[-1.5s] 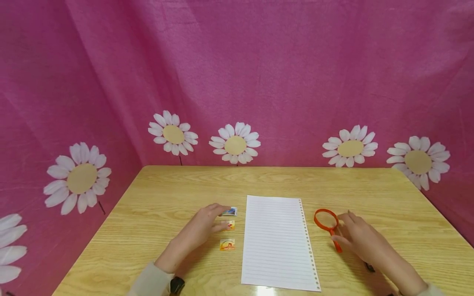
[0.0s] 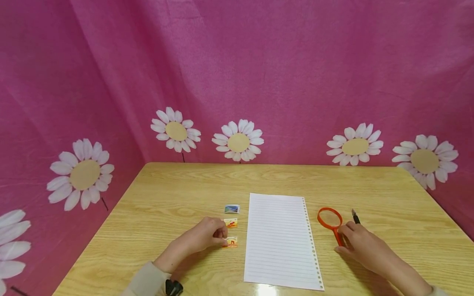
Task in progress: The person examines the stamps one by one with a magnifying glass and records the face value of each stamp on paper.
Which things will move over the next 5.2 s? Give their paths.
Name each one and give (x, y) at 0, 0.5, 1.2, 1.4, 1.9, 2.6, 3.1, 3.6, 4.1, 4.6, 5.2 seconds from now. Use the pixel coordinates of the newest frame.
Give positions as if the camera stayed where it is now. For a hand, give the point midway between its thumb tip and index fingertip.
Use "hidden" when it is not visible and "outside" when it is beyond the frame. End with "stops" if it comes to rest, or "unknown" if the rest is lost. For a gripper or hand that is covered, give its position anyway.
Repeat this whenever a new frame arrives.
red magnifying glass: (332, 224) (332, 224) (332, 223) (331, 224) (333, 224) (333, 223) (331, 223) (328, 224) (323, 225) (316, 227) (307, 229)
right hand: (334, 240) (335, 239) (336, 236) (337, 235) (340, 236) (343, 235) (343, 236) (341, 236) (336, 236) (330, 236) (324, 236)

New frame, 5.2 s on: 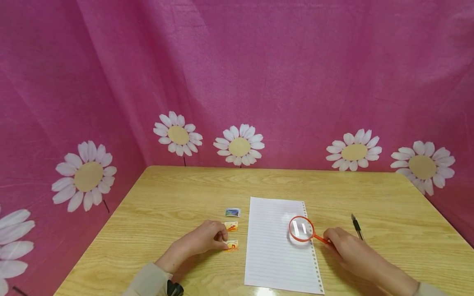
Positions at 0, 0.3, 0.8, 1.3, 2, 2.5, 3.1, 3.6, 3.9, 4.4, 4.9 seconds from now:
red magnifying glass: (307, 232) (303, 234) (296, 235) (288, 236) (277, 240) (267, 242) (257, 242) (253, 243) (250, 243) stops
right hand: (324, 240) (318, 239) (310, 237) (306, 237) (296, 238) (286, 239) (274, 238) (270, 238) (268, 238) stops

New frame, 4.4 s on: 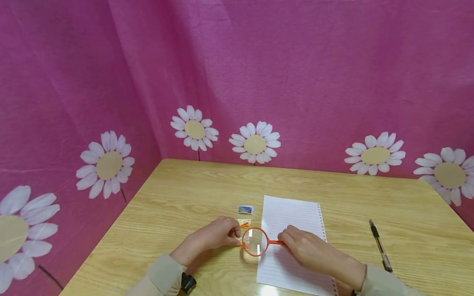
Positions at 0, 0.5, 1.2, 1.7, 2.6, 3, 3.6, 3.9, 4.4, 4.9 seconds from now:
red magnifying glass: (262, 242) (261, 242) (261, 242) (260, 242) (262, 242) (265, 242) (272, 242) (278, 241) (289, 242) (300, 242)
right hand: (280, 238) (280, 238) (279, 237) (280, 237) (280, 237) (283, 238) (291, 238) (296, 238) (309, 237) (322, 239)

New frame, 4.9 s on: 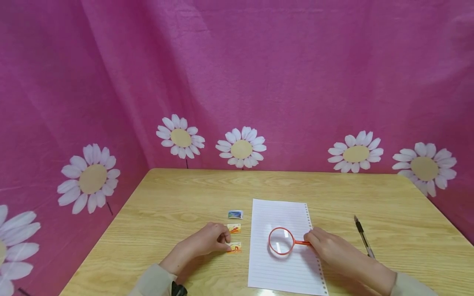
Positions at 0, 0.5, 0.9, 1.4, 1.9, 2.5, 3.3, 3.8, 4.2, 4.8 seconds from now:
red magnifying glass: (288, 242) (298, 241) (306, 238) (318, 229) (332, 224) (339, 223) (337, 228) stops
right hand: (308, 238) (314, 239) (324, 238) (335, 234) (347, 231) (353, 232) (345, 242) (339, 248) (338, 248) (337, 237)

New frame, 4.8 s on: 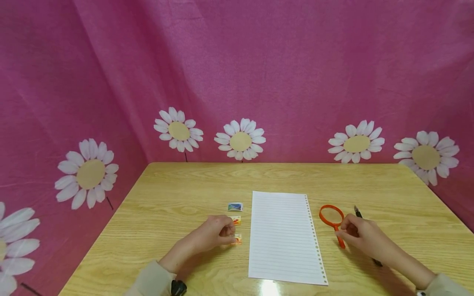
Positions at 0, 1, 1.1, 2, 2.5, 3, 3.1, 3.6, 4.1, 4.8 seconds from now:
black pen: (367, 235) (367, 235) (367, 235) (367, 235) (366, 234) (366, 233) (366, 233) (369, 234) (370, 233) (366, 207)
left hand: (238, 234) (249, 249) (250, 251) (253, 258) stops
right hand: (337, 228) (342, 218) (343, 216) (354, 212) (355, 212) (355, 209) (354, 208) (354, 210) (362, 212) (357, 203)

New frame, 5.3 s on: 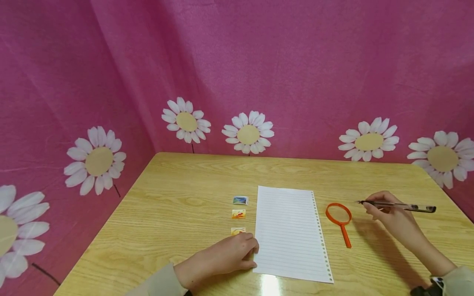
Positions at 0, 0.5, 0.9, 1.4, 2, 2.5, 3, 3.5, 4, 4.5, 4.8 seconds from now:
black pen: (397, 206) (394, 217) (386, 219) (373, 219) (354, 216) (339, 216) (321, 214) (305, 212) (296, 210) (292, 211) (291, 211)
right hand: (362, 200) (357, 207) (349, 214) (339, 214) (324, 213) (311, 214) unknown

